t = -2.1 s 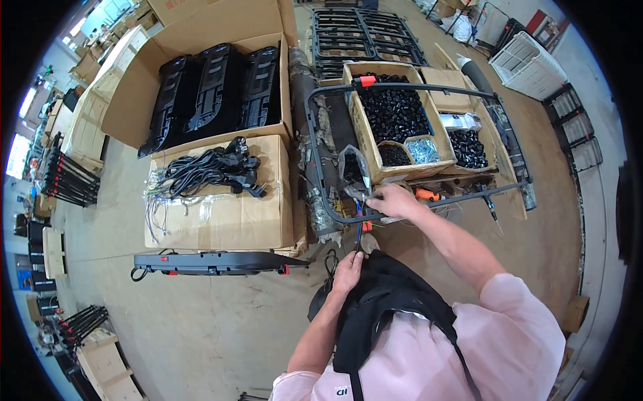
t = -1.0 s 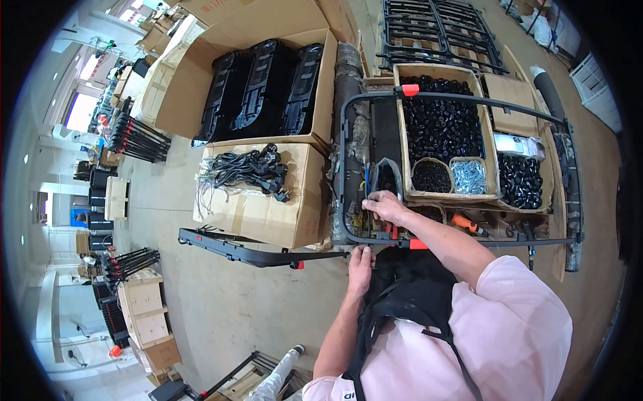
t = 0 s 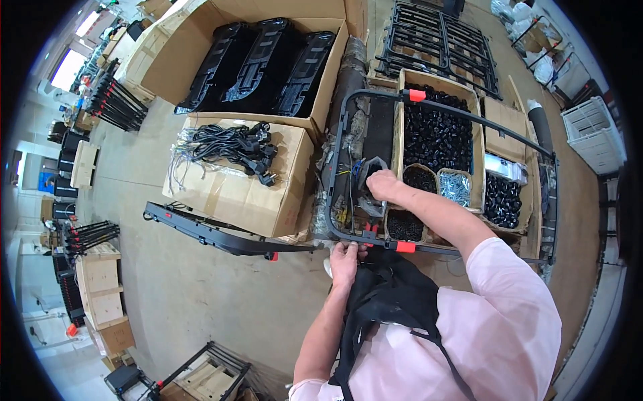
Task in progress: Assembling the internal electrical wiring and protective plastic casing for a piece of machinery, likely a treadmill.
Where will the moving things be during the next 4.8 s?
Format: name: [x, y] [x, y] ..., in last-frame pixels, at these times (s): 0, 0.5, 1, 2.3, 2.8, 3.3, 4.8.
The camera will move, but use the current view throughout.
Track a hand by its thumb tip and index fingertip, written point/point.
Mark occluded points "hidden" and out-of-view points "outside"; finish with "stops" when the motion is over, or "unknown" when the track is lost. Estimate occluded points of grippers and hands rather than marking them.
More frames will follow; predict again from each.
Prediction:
black power cord with colored wire ends: [352, 216] [353, 214] [355, 214] [355, 221] [356, 226] [350, 249] [337, 251]
small black cord clip: hidden hidden [377, 193] [383, 262] [355, 244] [349, 247] [335, 249]
left hand: [352, 242]/[356, 246] [357, 242]/[360, 245] [357, 242]/[360, 245] [354, 241]/[355, 247] [351, 241]/[352, 244] [347, 254]/[351, 258] [340, 253]/[343, 257]
right hand: [373, 190]/[374, 190] [371, 196]/[374, 199] [374, 193]/[379, 198] [382, 259]/[379, 261] [358, 244]/[354, 243] [354, 254]/[352, 248] [342, 256]/[340, 250]

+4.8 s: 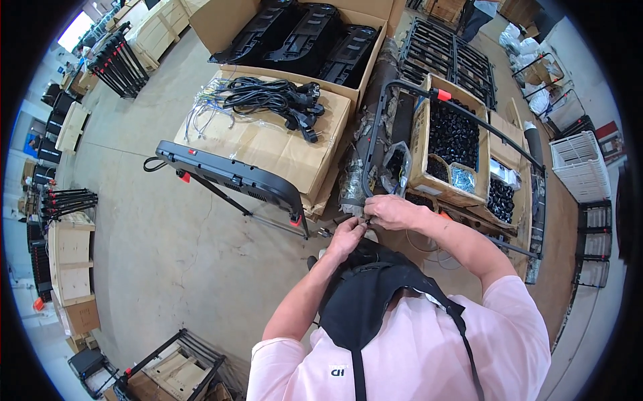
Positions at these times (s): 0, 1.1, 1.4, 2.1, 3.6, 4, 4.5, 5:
black power cord with colored wire ends: [366, 221] [387, 208] [408, 214] [407, 220] [407, 194] [419, 188] [414, 183] [412, 179]
small black cord clip: [364, 218] [361, 233] [377, 232] [374, 225] hidden hidden hidden hidden
red-handled pliers: hidden [385, 211] [395, 224] [388, 243] [387, 238] stops
left hand: [365, 225]/[366, 229] [365, 233]/[367, 237] [384, 235]/[387, 239] [372, 227]/[375, 230] [389, 188]/[377, 183] [394, 189]/[383, 186] [395, 185]/[383, 184] [395, 181]/[383, 181]
right hand: [374, 223]/[373, 217] [376, 217]/[385, 212] [393, 234]/[392, 240] [389, 259]/[396, 241] [375, 257]/[392, 226] [374, 252]/[389, 226] [368, 247]/[387, 223] [374, 250]/[389, 223]

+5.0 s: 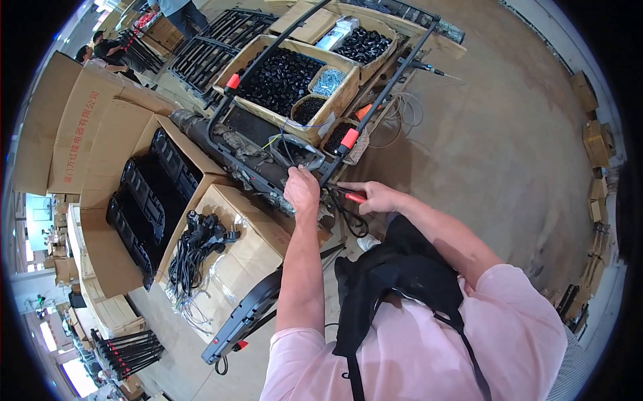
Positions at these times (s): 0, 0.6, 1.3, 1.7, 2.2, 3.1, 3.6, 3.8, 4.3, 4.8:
black power cord with colored wire ends: [293, 162] [291, 161] [342, 197] stops
red-handled pliers: [351, 195] [368, 184] [333, 175] stops
black vented plastic cover: [147, 195] [147, 195] [147, 195] [147, 195] [124, 163] [256, 147] [260, 152] [261, 153] [253, 154] [253, 154]
left hand: [302, 165]/[300, 175] [301, 164]/[300, 174] [289, 176]/[275, 178] [177, 196]/[165, 200] [152, 202]/[149, 209] [297, 194]/[278, 203] [305, 196]/[285, 200] [304, 198]/[285, 202] [325, 127]/[323, 125] [353, 158]/[360, 145]
right hand: [364, 210]/[343, 184] [381, 199]/[377, 194] [342, 185]/[344, 191] [388, 170]/[390, 171] [378, 109]/[374, 111] [296, 152]/[292, 138] [298, 161]/[296, 148] [297, 162]/[294, 150] [371, 81]/[369, 84] [414, 126]/[416, 131]

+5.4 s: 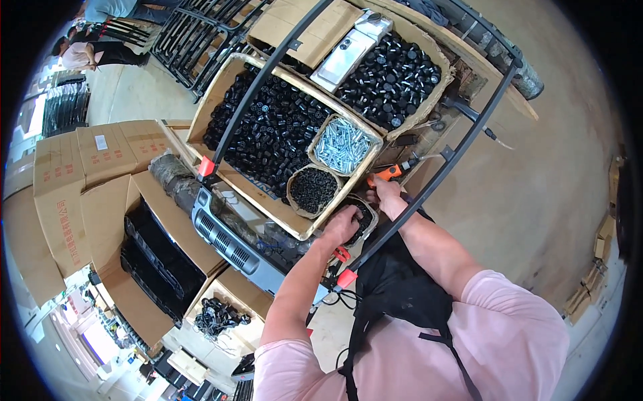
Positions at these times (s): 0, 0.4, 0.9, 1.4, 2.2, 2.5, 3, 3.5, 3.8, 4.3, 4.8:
orange pneumatic screwdriver: [387, 174] [403, 169] [438, 212] [448, 290] [348, 252] [321, 273] [274, 293] [225, 286] [220, 280] [224, 284] [222, 288]
handful of small black screws: [357, 216] [356, 220] [351, 221] [344, 216] [338, 228] [332, 253] [305, 261] [294, 254] [301, 253] stops
left hand: [356, 222]/[357, 215] [358, 209]/[361, 214] [356, 209]/[360, 214] [346, 206]/[351, 213] [316, 231]/[325, 220] [307, 257]/[314, 249] [274, 269]/[280, 264] [271, 267]/[273, 258] [277, 264]/[281, 256] stops
right hand: [372, 175]/[372, 182] [393, 166]/[391, 166] [427, 212]/[422, 199] [430, 285]/[429, 246] [342, 259]/[318, 228] [326, 277]/[299, 249] [285, 297]/[260, 275] [235, 296]/[216, 275] [229, 289]/[212, 272] [234, 289]/[222, 281] [233, 297]/[214, 282]

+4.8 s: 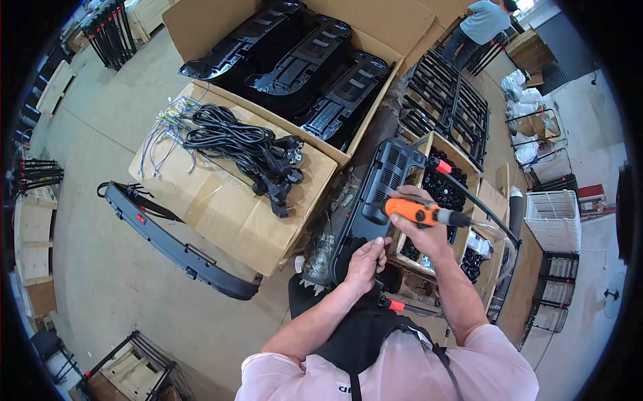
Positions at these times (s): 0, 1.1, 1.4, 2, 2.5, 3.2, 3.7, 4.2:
orange pneumatic screwdriver: [415, 212] [438, 313] [437, 313] [426, 316] [420, 317] [403, 319] [402, 315] [408, 321]
handful of small black screws: [379, 257] [381, 310] [366, 325] hidden hidden [354, 293] [353, 314] [355, 310]
left hand: [380, 240]/[390, 242] [376, 292]/[386, 291] [362, 307]/[373, 309] [381, 263]/[380, 263] [367, 272]/[365, 270] [356, 276]/[366, 282] [353, 298]/[364, 297] [350, 291]/[359, 293]
right hand: [393, 219]/[400, 192] [422, 322]/[428, 300] [422, 320]/[430, 298] [410, 323]/[419, 301] [404, 323]/[411, 302] [390, 324]/[393, 308] [391, 321]/[392, 303] [392, 329]/[396, 307]

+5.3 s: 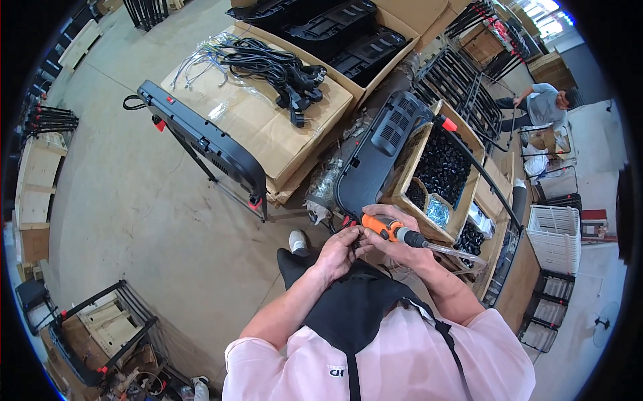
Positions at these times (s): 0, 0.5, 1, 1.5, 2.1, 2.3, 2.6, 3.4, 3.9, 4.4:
orange pneumatic screwdriver: [383, 227] [385, 224] [387, 220] [410, 206] [402, 179] [392, 170] [379, 167] [376, 163] [377, 167] [388, 167]
handful of small black screws: [354, 246] [352, 244] [349, 237] [350, 215] [359, 209] [364, 225] [359, 227] hidden hidden hidden
left hand: [354, 228]/[365, 228] [354, 227]/[363, 228] [346, 219]/[354, 224] [347, 194]/[355, 197] [350, 194]/[364, 196] [360, 207]/[372, 211] [360, 204]/[372, 211] [356, 203]/[364, 201] [347, 198]/[356, 200] [344, 190]/[353, 195]
right hand: [370, 234]/[370, 212] [371, 231]/[373, 211] [374, 228]/[376, 204] [390, 215]/[396, 187] [384, 187]/[390, 160] [375, 178]/[380, 153] [365, 176]/[369, 152] [360, 175]/[361, 159] [360, 178]/[360, 160] [372, 177]/[372, 154]

